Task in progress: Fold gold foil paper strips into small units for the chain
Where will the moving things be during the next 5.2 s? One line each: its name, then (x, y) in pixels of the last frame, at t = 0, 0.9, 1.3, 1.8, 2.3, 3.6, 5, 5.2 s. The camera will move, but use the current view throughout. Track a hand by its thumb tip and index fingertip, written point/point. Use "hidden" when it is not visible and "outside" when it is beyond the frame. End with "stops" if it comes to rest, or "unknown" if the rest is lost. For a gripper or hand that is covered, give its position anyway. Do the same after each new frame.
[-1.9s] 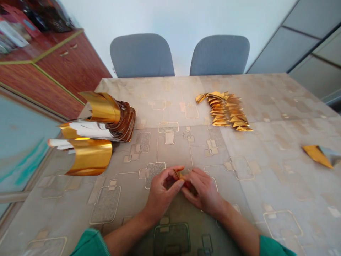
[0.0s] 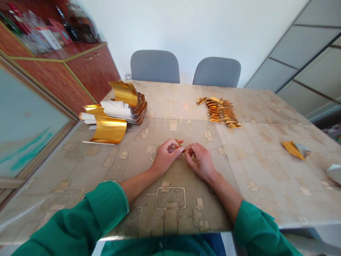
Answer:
small folded gold foil unit: (181, 145) (185, 147) (184, 149) (184, 150) (185, 150) (190, 144) (222, 124) (222, 124)
left hand: (184, 149)/(180, 150) (184, 151)/(182, 142) (181, 151)/(185, 148) (181, 153)/(179, 149) (179, 154)/(181, 151) (183, 151)/(182, 141) (179, 152)/(183, 152) (179, 151)/(184, 152)
right hand: (186, 153)/(186, 154) (187, 152)/(185, 147) (190, 150)/(187, 147) (189, 152)/(187, 149) (191, 152)/(187, 150) (198, 144)/(196, 143) (221, 125)/(224, 121) (220, 125)/(223, 122)

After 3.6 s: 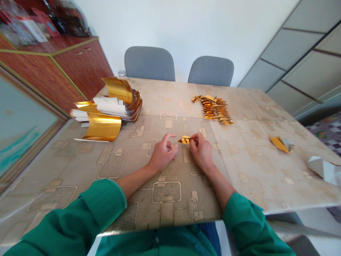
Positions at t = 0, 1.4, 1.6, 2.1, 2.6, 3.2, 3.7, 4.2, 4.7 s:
small folded gold foil unit: (185, 140) (216, 121) (216, 121) (215, 120) hidden hidden hidden hidden hidden
left hand: (178, 147)/(177, 138) (174, 148)/(179, 148) (175, 148)/(179, 148) (174, 148)/(179, 148) (175, 148)/(179, 148) (113, 124)/(119, 124) (105, 78)/(103, 78) (116, 83)/(105, 72) (115, 82)/(106, 82)
right hand: (193, 140)/(191, 140) (215, 122)/(218, 118) (214, 122)/(217, 119) (214, 122)/(216, 120) (215, 126)/(213, 126) (196, 139)/(192, 139) (194, 141)/(189, 141) stops

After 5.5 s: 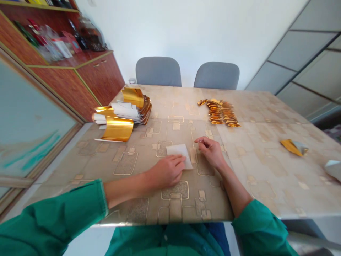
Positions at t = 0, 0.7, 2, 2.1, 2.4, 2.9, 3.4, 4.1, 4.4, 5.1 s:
gold foil sheet with white back: (180, 156) (184, 158) (183, 152) (183, 152) (184, 156) (185, 155) (187, 154) (187, 156) stops
left hand: (181, 170)/(182, 168) (182, 158)/(183, 150) (190, 183)/(190, 162) (189, 182)/(191, 163) (189, 184)/(194, 168) (188, 184)/(192, 164) (189, 184)/(192, 165) (190, 184)/(190, 163) (190, 185)/(191, 166) (189, 185)/(192, 166)
right hand: (200, 144)/(195, 143) (188, 153)/(190, 158) (189, 150)/(190, 154) (189, 151)/(190, 155) (191, 156)/(193, 159) (191, 153)/(193, 157) (193, 151)/(194, 155) (190, 150)/(192, 153) (191, 150)/(193, 152) (195, 146)/(196, 144)

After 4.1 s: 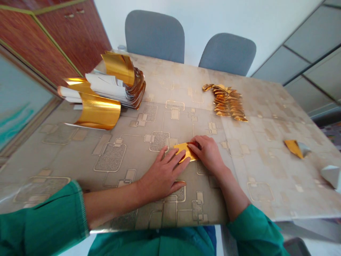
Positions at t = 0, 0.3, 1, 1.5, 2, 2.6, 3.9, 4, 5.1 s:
left hand: (186, 184)/(189, 160) (186, 184)/(189, 163) (185, 184)/(190, 163) (184, 182)/(190, 163) (168, 180)/(178, 167) (183, 161)/(180, 162) (185, 156)/(183, 158) (185, 157)/(183, 159) (182, 153)/(181, 154)
right hand: (190, 144)/(192, 148) (191, 145)/(192, 147) (196, 141)/(197, 138) (194, 157)/(199, 156) (200, 157)/(201, 156) (199, 155)/(193, 157) (194, 160)/(192, 156) (190, 160)/(190, 157) (194, 159)/(195, 157)

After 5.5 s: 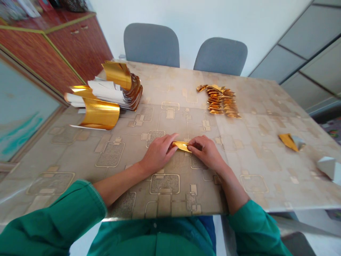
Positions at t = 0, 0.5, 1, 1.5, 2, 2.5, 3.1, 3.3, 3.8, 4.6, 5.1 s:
left hand: (175, 146)/(178, 136) (183, 171)/(186, 150) (183, 173)/(184, 153) (184, 174)/(184, 153) (183, 172)/(184, 153) (182, 172)/(184, 152) (171, 165)/(175, 153) (175, 164)/(179, 152) (171, 164)/(175, 152) (173, 170)/(179, 151) (171, 171)/(177, 152)
right hand: (188, 146)/(189, 149) (188, 145)/(188, 148) (188, 145)/(188, 147) (188, 145)/(188, 145) (192, 142)/(192, 142) (187, 147)/(188, 149) (192, 148)/(190, 149) (193, 149)/(189, 148) (192, 148)/(191, 147) (190, 148)/(189, 144) (194, 144)/(191, 138)

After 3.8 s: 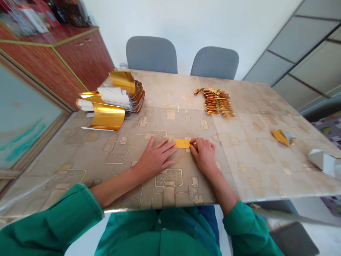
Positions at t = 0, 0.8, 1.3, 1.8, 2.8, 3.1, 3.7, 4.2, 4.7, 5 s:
gold foil sheet with white back: (182, 144) (182, 144) (182, 144) (181, 145) (175, 145) (175, 145) (177, 146) (176, 143) stops
left hand: (173, 160)/(177, 149) (175, 166)/(180, 148) (173, 167)/(178, 149) (169, 152)/(172, 140) (171, 154)/(172, 150) (171, 151)/(173, 148) (171, 152)/(171, 148) (172, 150)/(171, 151) (172, 148)/(169, 149) (172, 150)/(169, 148)
right hand: (192, 145)/(191, 144) (190, 146)/(189, 142) (193, 142)/(191, 137) (187, 145)/(188, 143) (180, 153)/(179, 149) (181, 149)/(179, 148) (182, 144)/(180, 145) (180, 149)/(182, 149) (182, 149)/(181, 151) (182, 148)/(184, 150)

